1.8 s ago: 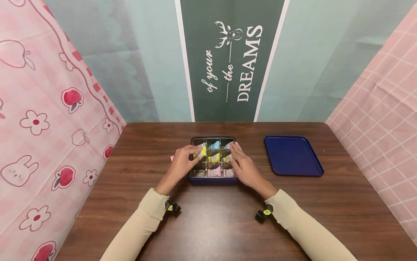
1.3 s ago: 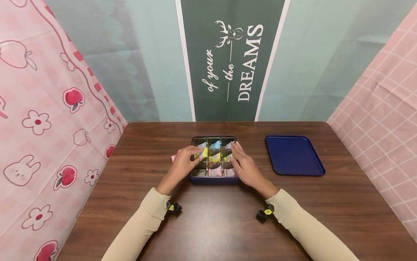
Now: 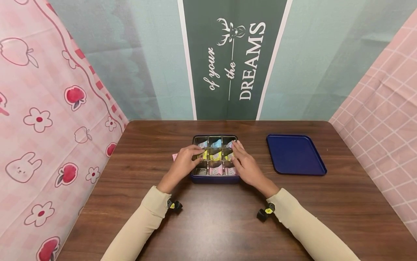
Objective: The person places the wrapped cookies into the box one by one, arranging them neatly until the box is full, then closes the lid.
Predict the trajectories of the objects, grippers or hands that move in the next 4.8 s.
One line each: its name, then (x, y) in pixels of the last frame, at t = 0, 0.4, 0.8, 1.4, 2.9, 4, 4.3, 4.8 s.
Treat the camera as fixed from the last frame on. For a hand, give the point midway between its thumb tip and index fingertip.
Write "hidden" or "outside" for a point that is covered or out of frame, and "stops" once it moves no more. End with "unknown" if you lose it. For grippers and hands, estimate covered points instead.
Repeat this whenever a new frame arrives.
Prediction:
left hand: (207, 155) (207, 155) (207, 153) (205, 150) (202, 149) (192, 151) (189, 152) (187, 155)

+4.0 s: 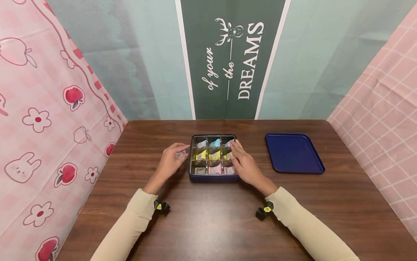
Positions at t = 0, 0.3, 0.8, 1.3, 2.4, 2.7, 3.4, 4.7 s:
left hand: (191, 150) (188, 152) (186, 155) (185, 155) (186, 157) (186, 156) stops

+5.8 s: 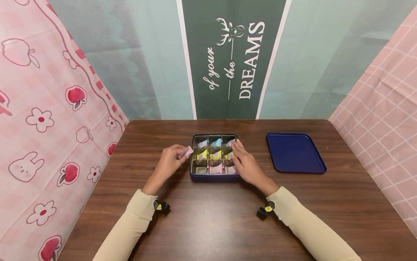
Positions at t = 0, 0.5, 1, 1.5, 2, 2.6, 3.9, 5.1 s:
pink wrapped cookie: (186, 152) (188, 152) (188, 152) (188, 152) (191, 152) (193, 151) (198, 155) (202, 158)
left hand: (191, 153) (193, 153) (193, 153) (194, 153) (197, 152) (200, 152) (205, 156) (209, 160)

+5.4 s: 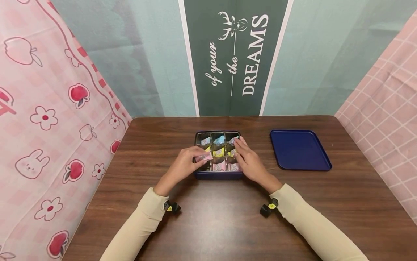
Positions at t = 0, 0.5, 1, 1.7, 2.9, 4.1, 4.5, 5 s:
pink wrapped cookie: (205, 157) (205, 157) (206, 159) (206, 162) (206, 165) stops

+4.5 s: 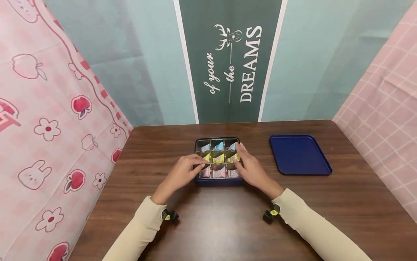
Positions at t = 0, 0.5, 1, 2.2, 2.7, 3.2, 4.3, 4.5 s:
left hand: (210, 166) (211, 162) (202, 140) (176, 98) (166, 93) (172, 104) (180, 123) (181, 124)
right hand: (239, 153) (239, 153) (240, 150) (264, 103) (274, 81) (272, 104) (288, 135) (287, 132)

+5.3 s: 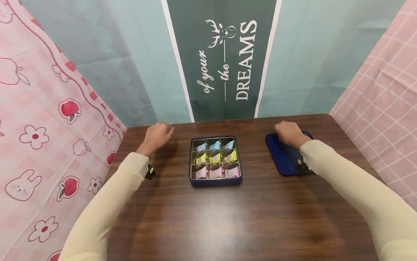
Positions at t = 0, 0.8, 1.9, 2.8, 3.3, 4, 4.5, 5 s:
dark blue square tin lid: (293, 153) (285, 150) (244, 152) (222, 138) (215, 133) (209, 126) (208, 136) (209, 150)
left hand: (177, 130) (185, 129) (223, 140) (202, 133) (194, 130) (187, 127) (187, 135) (190, 148)
right hand: (285, 134) (280, 128) (246, 123) (258, 118) (249, 128) (243, 130) (241, 134) (240, 151)

